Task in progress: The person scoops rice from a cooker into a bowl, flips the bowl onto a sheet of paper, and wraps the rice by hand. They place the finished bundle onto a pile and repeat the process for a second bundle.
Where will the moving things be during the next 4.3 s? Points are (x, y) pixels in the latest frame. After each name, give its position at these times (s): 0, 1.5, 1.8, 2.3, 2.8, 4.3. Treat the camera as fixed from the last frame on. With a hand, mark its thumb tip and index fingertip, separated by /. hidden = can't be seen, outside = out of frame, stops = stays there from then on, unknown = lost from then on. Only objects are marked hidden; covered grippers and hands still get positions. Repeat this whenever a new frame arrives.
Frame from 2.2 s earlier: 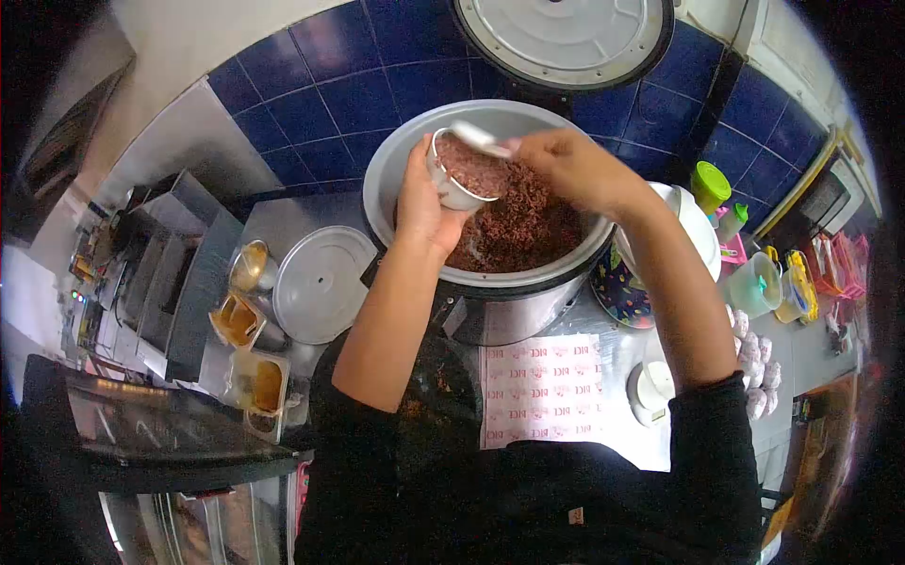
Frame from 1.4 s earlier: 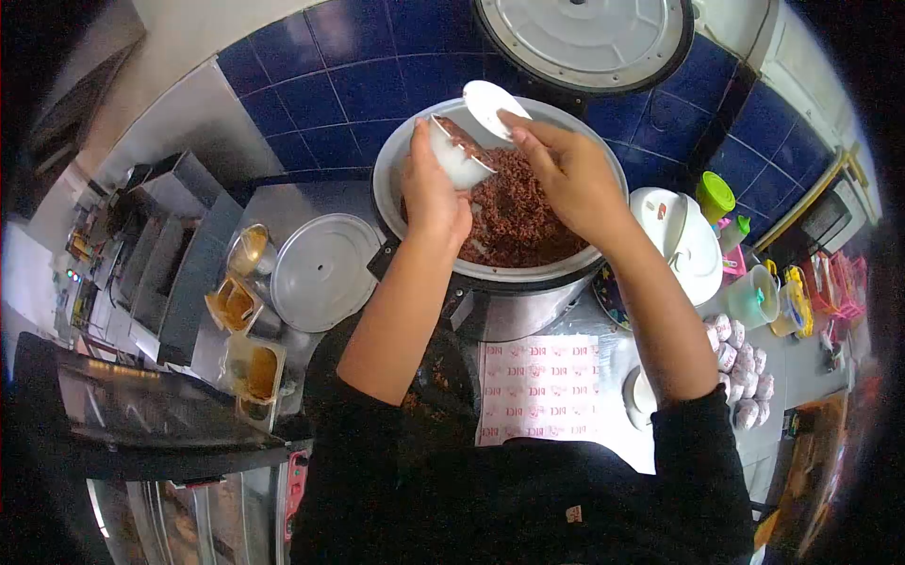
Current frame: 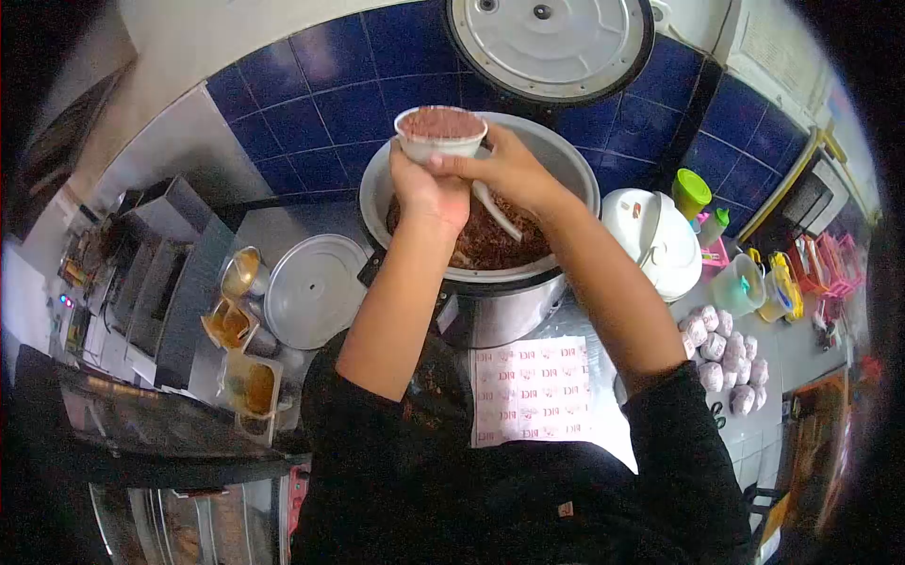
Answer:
small white bowl: (440, 137) (638, 356) (670, 369) stops
white rice paddle: (495, 209) (463, 225) stops
pink-printed wrapping paper sheet: (532, 393) (532, 393) (532, 393) (526, 407) (531, 411) (531, 435)
molded portion of red rice: (440, 123) (536, 406) (536, 406) (536, 406) (536, 406) (538, 430)
left hand: (392, 132)/(429, 108) (535, 472)/(530, 456) (551, 467)/(551, 457) (554, 470)/(557, 464) (538, 470)/(543, 460) (500, 455)/(499, 451)
right hand: (430, 169)/(443, 132) (618, 370)/(651, 335) (657, 378)/(690, 359) (581, 457)/(576, 451) (587, 460)/(588, 453) (584, 450)/(580, 441)

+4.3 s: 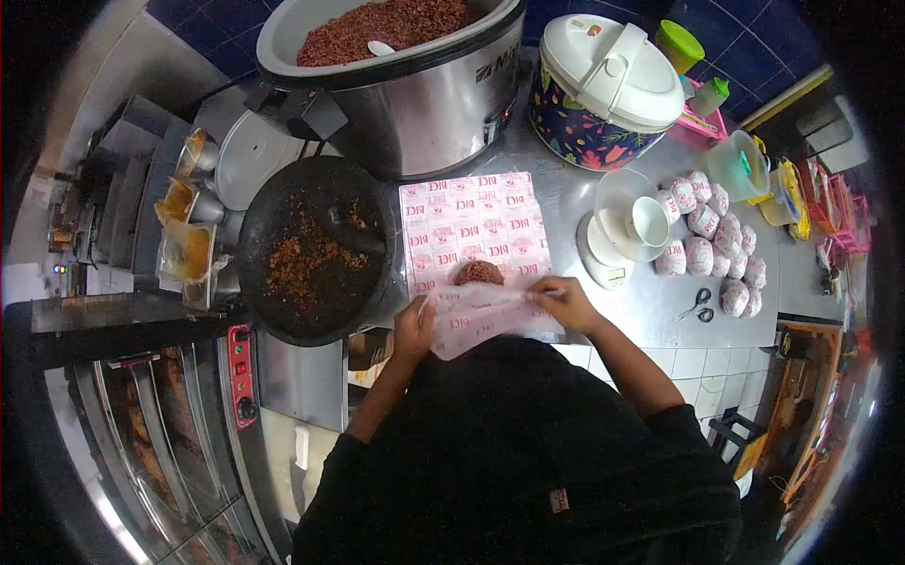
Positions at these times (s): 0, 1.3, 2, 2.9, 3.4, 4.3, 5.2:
pink-printed wrapping paper sheet: (478, 285) (482, 276) (475, 283) (482, 293) (479, 285) (476, 286) (486, 241)
left hand: (433, 303)/(433, 298) (488, 307)/(493, 282) (478, 308)/(484, 283) (469, 310)/(463, 279) (453, 281)/(450, 256) (462, 301)/(453, 279) (465, 219)/(478, 218)
right hand: (532, 305)/(527, 294) (497, 232)/(515, 198) (474, 268)/(474, 265) (520, 308)/(509, 291) (507, 262)/(508, 246) (503, 293)/(498, 278) (506, 286)/(510, 232)

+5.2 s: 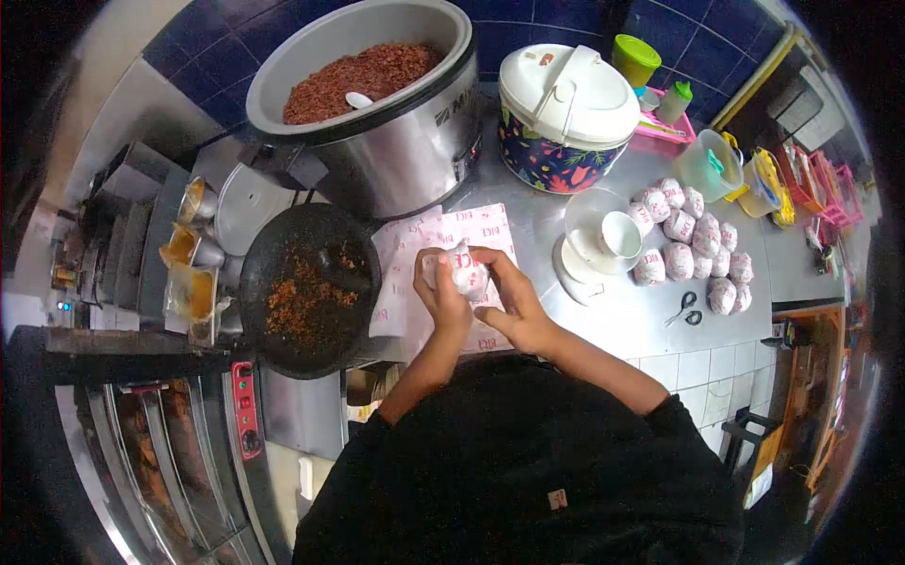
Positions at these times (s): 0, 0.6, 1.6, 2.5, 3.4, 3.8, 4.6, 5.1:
small white bowl: (619, 234) (619, 234) (619, 235) (613, 228) (595, 226) (584, 229) (564, 235) (558, 246)
pink-printed wrapping paper sheet: (461, 271) (581, 257) hidden hidden hidden hidden hidden hidden
pink-printed wrapping paper sheet: (406, 268) (406, 268) (426, 282) (429, 274) (431, 280) (433, 280) (440, 286) (448, 284)
left hand: (436, 252)/(450, 250) (530, 284)/(501, 223) (471, 301)/(453, 284) (432, 313)/(413, 287) (452, 329)/(447, 315) (443, 321)/(441, 313) (390, 317)/(380, 332) (389, 315)/(386, 322)
right hand: (474, 308)/(474, 259) (580, 247)/(576, 220) (630, 229)/(641, 215) (635, 218)/(634, 204) (615, 220)/(616, 212) (603, 222)/(605, 214) (585, 224)/(585, 215) (579, 233)/(580, 225)

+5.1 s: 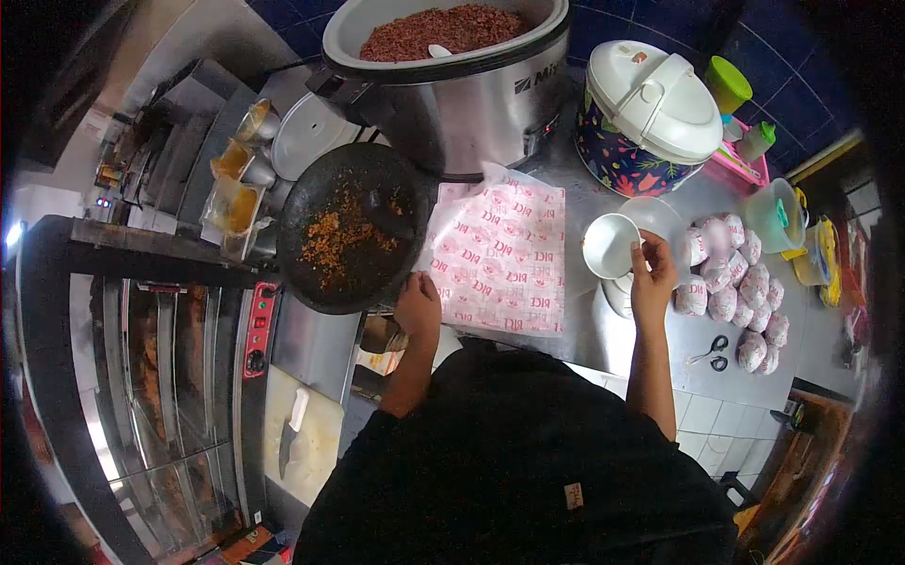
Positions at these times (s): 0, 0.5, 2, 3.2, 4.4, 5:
small white bowl: (611, 246) (568, 255) (306, 146) (312, 164) (301, 137) (306, 150)
white rice paddle: (440, 51) (440, 51) (443, 39) (401, 34) (440, 62) (393, 52)
pink-printed wrapping paper sheet: (492, 254) (505, 264) (405, 118) stops
left hand: (425, 270)/(420, 276) (464, 304)/(464, 310) (258, 155)/(319, 123) (256, 174)/(318, 134) (250, 152)/(317, 112) (258, 161)/(296, 121)
right hand: (635, 240)/(638, 231) (592, 250)/(595, 237) (446, 34)/(455, 26) (419, 31)/(401, 29) (456, 50)/(438, 56) (409, 33)/(400, 42)

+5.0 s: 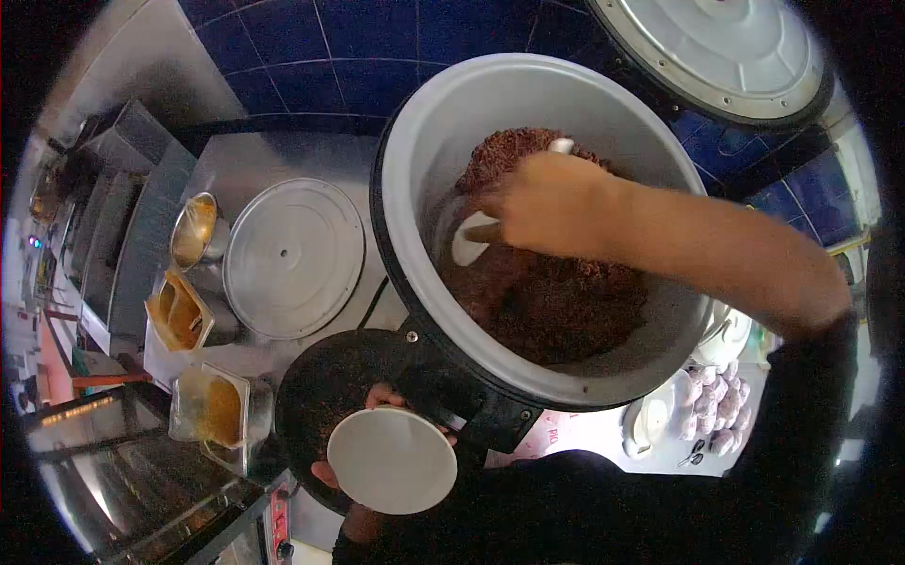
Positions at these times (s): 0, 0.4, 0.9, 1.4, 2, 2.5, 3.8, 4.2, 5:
white rice paddle: (477, 236) (535, 273) (540, 257) (491, 130) (535, 289) (440, 210) (517, 171) (611, 203) (603, 218)
left hand: (292, 455)/(345, 394) (294, 468)/(359, 396) (287, 469)/(380, 382) (277, 463)/(369, 392) (298, 460)/(359, 393) (284, 467)/(374, 398) (297, 470)/(362, 386) (300, 452)/(365, 378) (263, 492)/(317, 398)
right hand: (524, 223)/(493, 221) (586, 279)/(544, 268) (583, 234)/(574, 228) (521, 126)/(510, 116) (587, 286)/(579, 280) (484, 193)/(466, 188) (553, 175)/(557, 171) (570, 249)/(562, 242) (609, 225)/(596, 208)

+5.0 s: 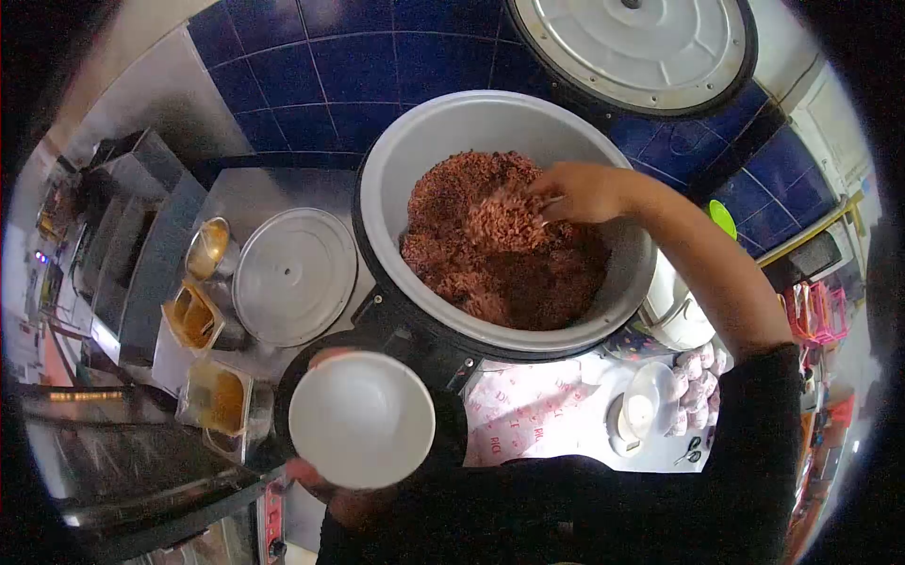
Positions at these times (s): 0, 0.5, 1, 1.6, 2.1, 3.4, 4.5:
small white bowl: (362, 420) (382, 410) (386, 410) (494, 200) (479, 193) (446, 190) (474, 202)
white rice paddle: (537, 212) (483, 276) (490, 272) (561, 131) (560, 130) (534, 259) (520, 180)
left hand: (254, 431)/(307, 351) (314, 480)/(340, 339) (320, 480)/(342, 347) (419, 143)/(473, 136) (421, 133)/(465, 123) (366, 158)/(408, 122) (417, 150)/(460, 130)
right hand: (542, 216)/(532, 205) (513, 294)/(513, 286) (493, 283)/(481, 274) (610, 161)/(585, 111) (603, 144)/(592, 114) (552, 254)/(550, 254) (564, 216)/(533, 189)

